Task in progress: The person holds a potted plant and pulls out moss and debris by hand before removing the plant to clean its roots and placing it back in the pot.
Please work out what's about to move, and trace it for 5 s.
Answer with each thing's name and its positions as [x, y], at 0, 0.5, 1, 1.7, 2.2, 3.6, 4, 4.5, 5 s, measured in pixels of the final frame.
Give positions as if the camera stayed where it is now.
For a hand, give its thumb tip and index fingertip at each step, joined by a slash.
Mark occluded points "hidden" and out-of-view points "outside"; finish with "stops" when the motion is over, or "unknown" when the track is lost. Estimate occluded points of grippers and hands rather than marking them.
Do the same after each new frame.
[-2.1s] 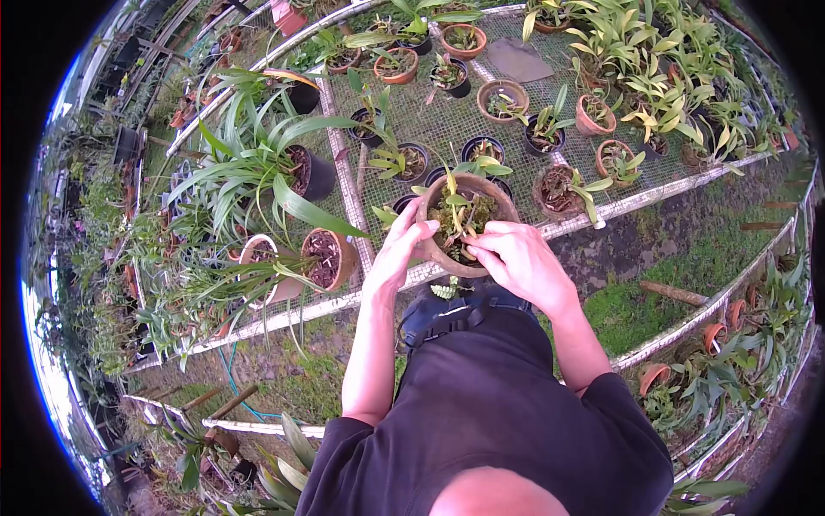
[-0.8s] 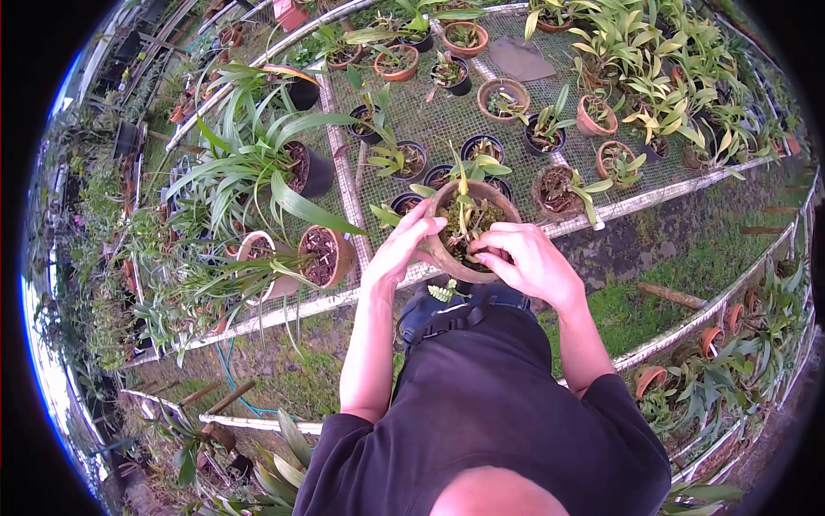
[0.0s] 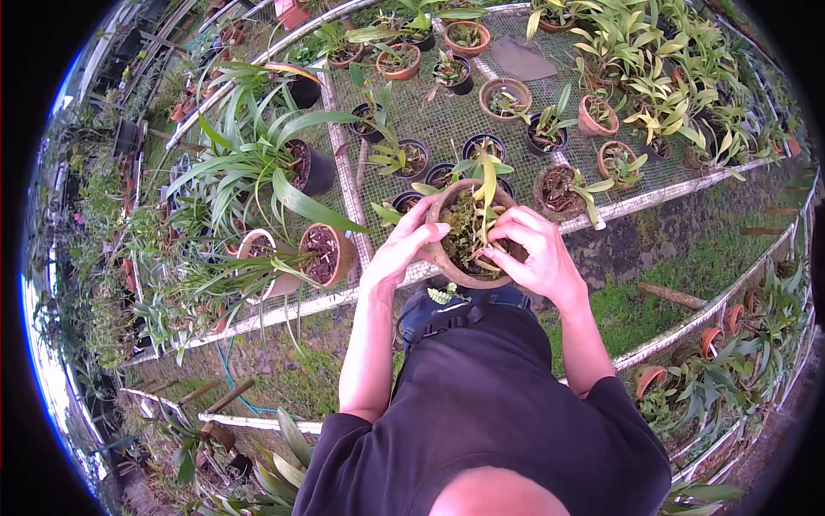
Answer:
left hand: [446, 225]/[442, 195] [456, 225]/[449, 193] [466, 226]/[453, 196] [469, 242]/[453, 203] [469, 248]/[456, 206] [442, 228]/[433, 193] [464, 236]/[443, 187] [460, 240]/[443, 193] [466, 244]/[450, 195]
right hand: [489, 253]/[494, 236] [491, 265]/[503, 236] [495, 236]/[491, 218] [492, 233]/[484, 219] [491, 233]/[481, 223] [565, 219]/[565, 203] [478, 216]/[475, 202] [476, 226]/[469, 206] [477, 220]/[465, 210]

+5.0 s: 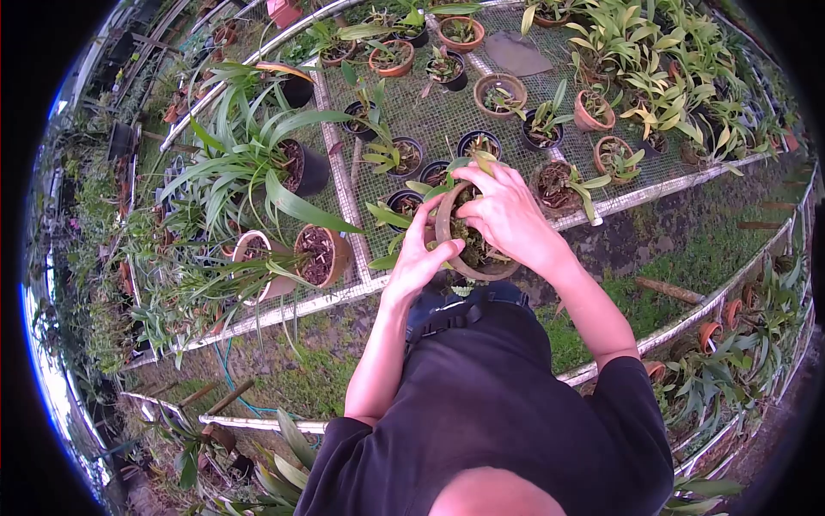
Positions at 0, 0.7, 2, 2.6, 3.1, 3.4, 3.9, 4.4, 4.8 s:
mossy terracotta pot with orchid: [480, 231] [479, 235] [476, 232] [476, 233] [477, 230] [475, 228] [472, 221] stops
left hand: [462, 245]/[445, 195] [456, 248]/[442, 199] [454, 244]/[441, 200] [454, 245]/[442, 204] [456, 242]/[444, 202] [451, 241]/[440, 201] stops
right hand: [472, 221]/[460, 211] [470, 239]/[465, 224] [465, 224]/[469, 217] [464, 237]/[461, 221] [458, 222]/[463, 219] [471, 204]/[477, 200] [540, 215]/[545, 201] [479, 232]/[479, 216] [467, 238]/[460, 222]

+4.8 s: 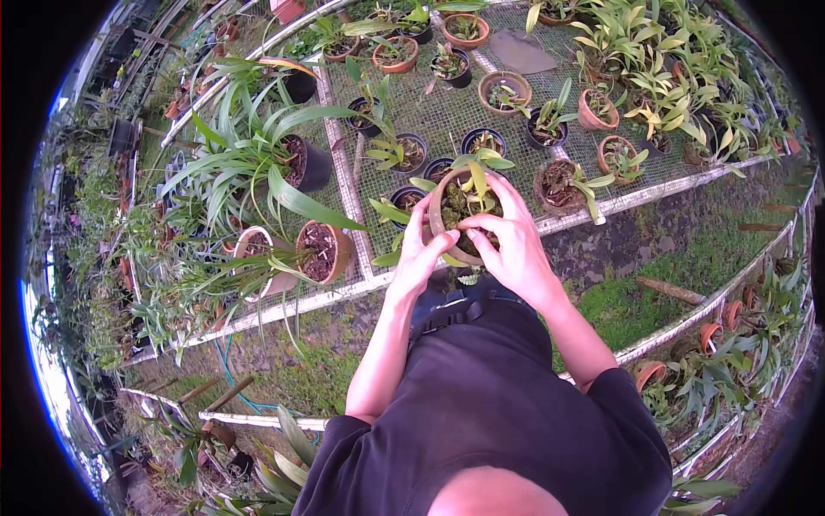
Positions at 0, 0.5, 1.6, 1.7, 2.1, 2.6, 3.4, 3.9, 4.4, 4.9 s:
left hand: [455, 234]/[437, 193] [461, 242]/[443, 194] [456, 242]/[439, 194] [456, 240]/[439, 195] [453, 239]/[438, 195] [456, 240]/[436, 190] [473, 246]/[435, 195] [474, 243]/[438, 196] [467, 238]/[437, 191] [478, 243]/[445, 191]
right hand: [473, 235]/[466, 219] [470, 242]/[471, 211] [471, 234]/[474, 222] [471, 230]/[475, 221] [511, 206]/[511, 204] [568, 228]/[575, 224] [479, 228]/[482, 213] [483, 219]/[487, 213] [557, 201]/[559, 188] [483, 219]/[488, 208]

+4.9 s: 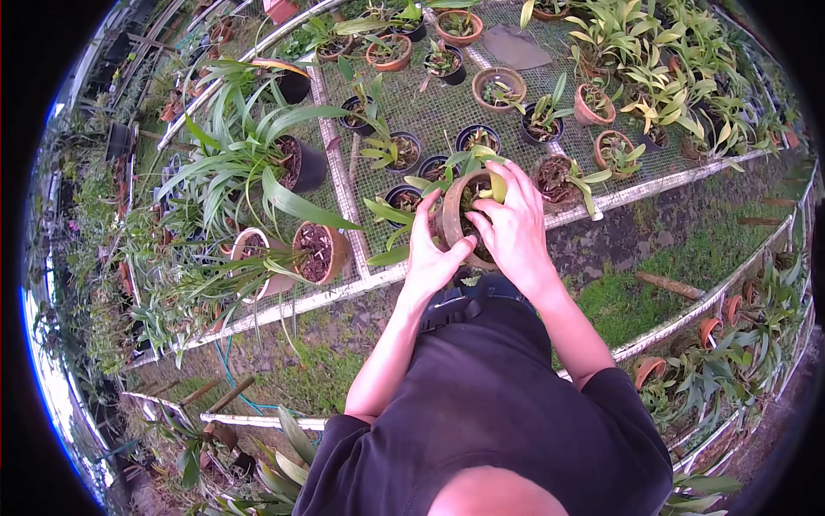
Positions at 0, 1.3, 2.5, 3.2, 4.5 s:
mossy terracotta pot with orchid: [480, 219] [473, 216] [475, 217] [474, 222] [469, 237]
left hand: [472, 242]/[438, 190] [456, 235]/[427, 190] [455, 244]/[427, 184] [453, 245]/[429, 192] [434, 260]/[422, 200]
right hand: [476, 217]/[481, 206] [512, 216]/[515, 207] [473, 256]/[477, 238] [473, 248]/[473, 236] [486, 246]/[489, 230]

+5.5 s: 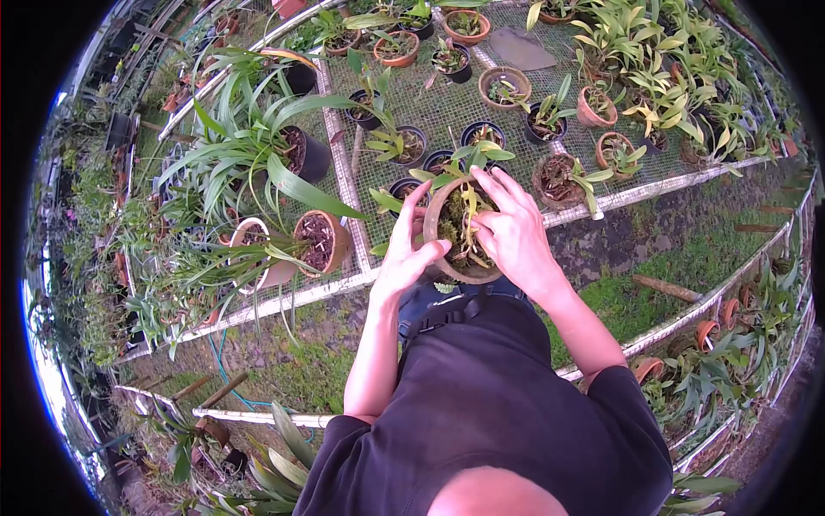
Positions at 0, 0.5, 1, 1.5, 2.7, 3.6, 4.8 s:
mossy terracotta pot with orchid: [469, 230] [467, 231] [470, 234] [469, 232] [462, 211] [436, 216] [420, 210]
left hand: [448, 247]/[428, 182] [433, 241]/[428, 178] [444, 242]/[431, 184] [443, 240]/[426, 187] [426, 219]/[423, 181] [399, 217]/[401, 189] [381, 212]/[385, 180]
right hand: [479, 228]/[481, 222] [488, 229]/[482, 218] [478, 232]/[477, 224] [481, 228]/[480, 216] [532, 216]/[534, 203] [437, 239]/[448, 226] [410, 232]/[410, 222]

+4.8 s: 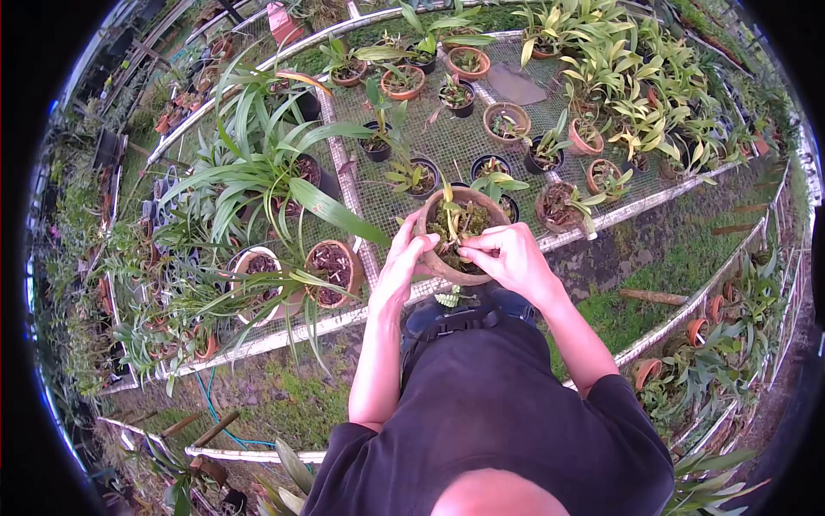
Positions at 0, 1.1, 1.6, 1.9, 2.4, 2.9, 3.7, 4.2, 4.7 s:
mossy terracotta pot with orchid: [464, 235] [514, 203] [513, 202] [505, 201] [505, 194] [503, 195] [501, 199] [495, 204] [492, 211]
left hand: [433, 236]/[425, 207] [489, 208]/[467, 182] [502, 212]/[469, 180] [497, 216]/[461, 182] [499, 214]/[461, 175] [500, 215]/[456, 181] [496, 227]/[448, 187] [487, 233]/[438, 191] [490, 245]/[433, 200]
right hand: [467, 253]/[464, 245] [599, 205]/[600, 197] [533, 224]/[531, 219] [519, 218]/[522, 209] [533, 212]/[536, 198] [518, 216]/[516, 204] [515, 221]/[515, 211] [588, 223]/[587, 210] [505, 232]/[507, 236]

